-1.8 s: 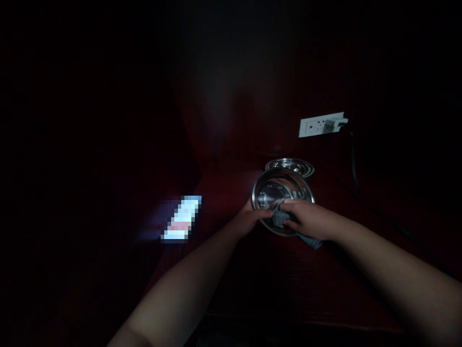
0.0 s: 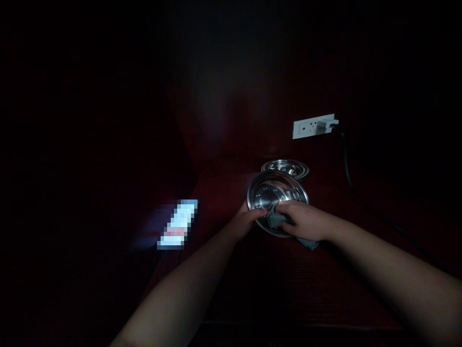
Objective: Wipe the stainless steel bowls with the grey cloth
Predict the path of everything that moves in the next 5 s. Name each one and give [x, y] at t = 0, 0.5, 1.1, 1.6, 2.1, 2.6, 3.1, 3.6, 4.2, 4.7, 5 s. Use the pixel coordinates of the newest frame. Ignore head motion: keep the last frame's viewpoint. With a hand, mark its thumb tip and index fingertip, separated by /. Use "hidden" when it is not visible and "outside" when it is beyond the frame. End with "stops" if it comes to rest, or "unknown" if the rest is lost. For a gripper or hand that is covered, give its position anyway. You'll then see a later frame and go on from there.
left hand: [268, 212]/[268, 193] [267, 214]/[267, 195] [268, 217]/[267, 196] [267, 217]/[266, 194] [266, 216]/[267, 194] [267, 215]/[266, 194] [268, 214]/[264, 194] [269, 215]/[262, 192] [276, 220]/[270, 192] [275, 225]/[270, 197] [273, 225]/[272, 200]
right hand: [281, 225]/[277, 223] [278, 227]/[275, 225] [275, 228]/[270, 226] [281, 219]/[278, 217] [279, 226]/[276, 225] [279, 227]/[277, 226] [272, 215]/[272, 222] [276, 216]/[280, 218] [275, 220]/[271, 220] stops

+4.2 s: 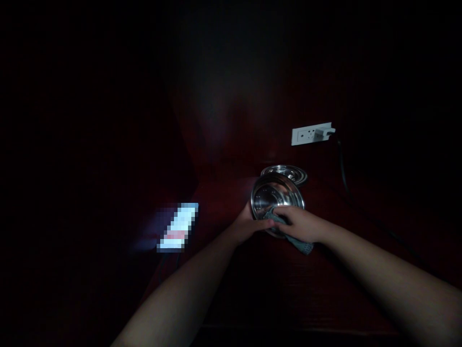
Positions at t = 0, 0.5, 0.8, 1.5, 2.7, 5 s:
left hand: [275, 224]/[270, 197] [274, 229]/[270, 201] [272, 229]/[271, 205] stops

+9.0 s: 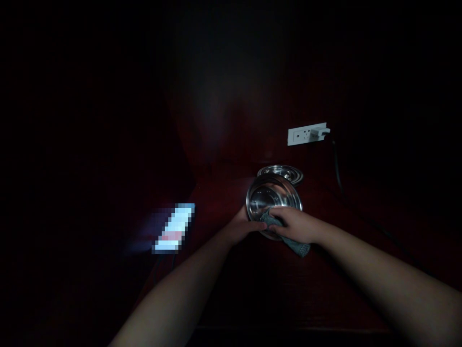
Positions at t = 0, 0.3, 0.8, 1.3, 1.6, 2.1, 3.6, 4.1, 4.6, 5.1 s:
grey cloth: [284, 235] [283, 229] [284, 231] [285, 234] [284, 234] [281, 227] [267, 208] [271, 216] [273, 225] [265, 207]

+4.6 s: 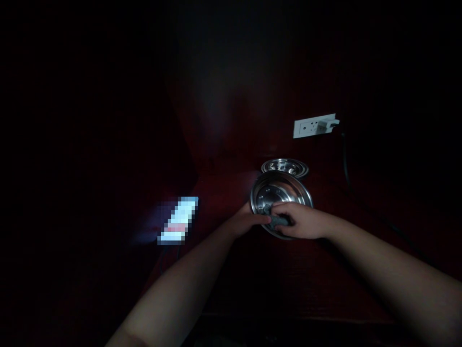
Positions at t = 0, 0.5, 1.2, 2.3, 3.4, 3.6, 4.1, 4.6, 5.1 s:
grey cloth: [277, 218] [270, 200] [277, 205] [281, 220] [279, 216] stops
right hand: [277, 228]/[276, 227] [273, 215]/[260, 205] [282, 212]/[282, 210] [271, 222]/[272, 223] [274, 221]/[275, 221] [273, 222]/[275, 222] [275, 219]/[278, 218] [276, 222]/[279, 221] [276, 223]/[278, 223]

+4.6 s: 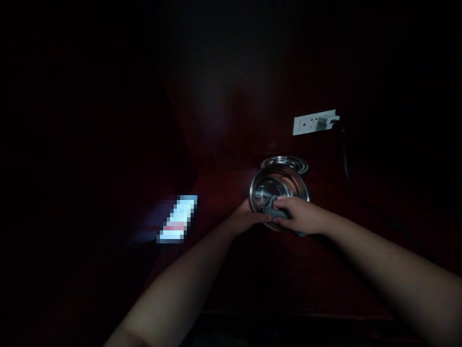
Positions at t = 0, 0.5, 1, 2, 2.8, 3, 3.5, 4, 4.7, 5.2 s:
left hand: [274, 219]/[275, 200] [274, 220]/[275, 201] [274, 220]/[276, 200] [274, 216]/[271, 191] [275, 217]/[272, 190] [277, 221]/[275, 193] stops

